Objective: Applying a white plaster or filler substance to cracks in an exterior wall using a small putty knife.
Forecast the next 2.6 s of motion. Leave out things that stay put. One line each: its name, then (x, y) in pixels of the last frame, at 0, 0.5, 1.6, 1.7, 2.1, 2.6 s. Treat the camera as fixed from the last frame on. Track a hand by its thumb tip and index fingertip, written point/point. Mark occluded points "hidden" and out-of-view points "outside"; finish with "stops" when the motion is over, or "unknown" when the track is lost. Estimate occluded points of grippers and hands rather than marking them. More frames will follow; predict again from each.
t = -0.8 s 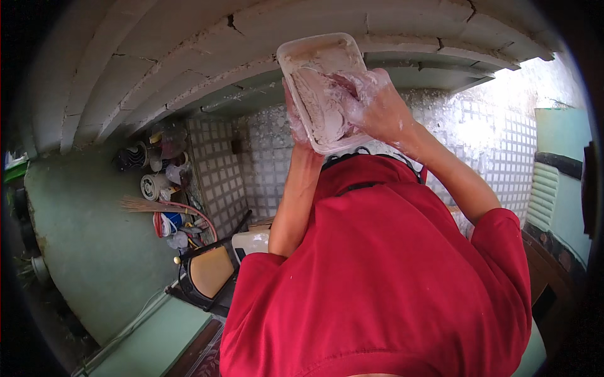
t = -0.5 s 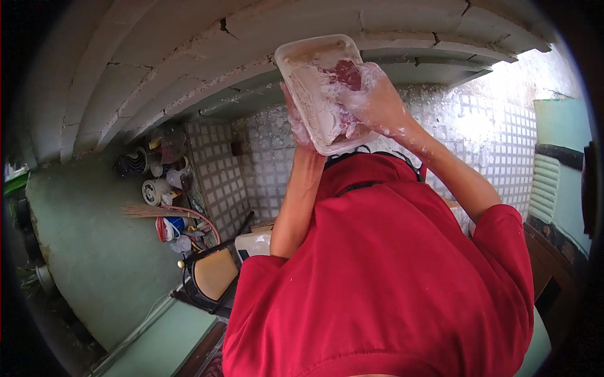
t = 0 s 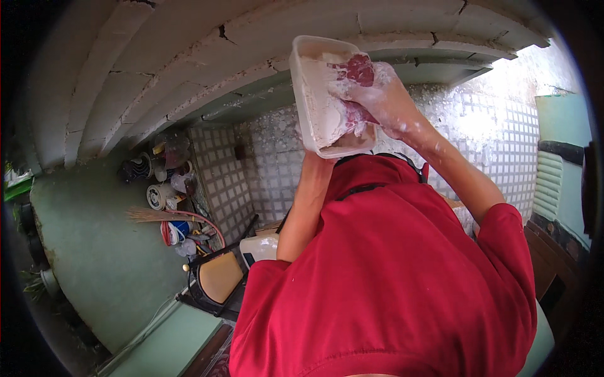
white rectangular plastic plaster tub: (330, 97) (330, 104) (347, 124) (349, 128) (334, 121) (309, 113)
red plaster-covered putty knife: (342, 95) (345, 101) (348, 114) (345, 118) (399, 75) (341, 117)
left hand: (318, 90)/(317, 91) (270, 91)/(307, 64) (288, 100)/(335, 80) (294, 106)/(335, 86) (294, 104)/(322, 88) (252, 105)/(288, 81)
right hand: (336, 91)/(332, 89) (344, 98)/(348, 85) (343, 114)/(338, 99) (344, 113)/(336, 97) (408, 69)/(397, 58) (348, 117)/(350, 104)

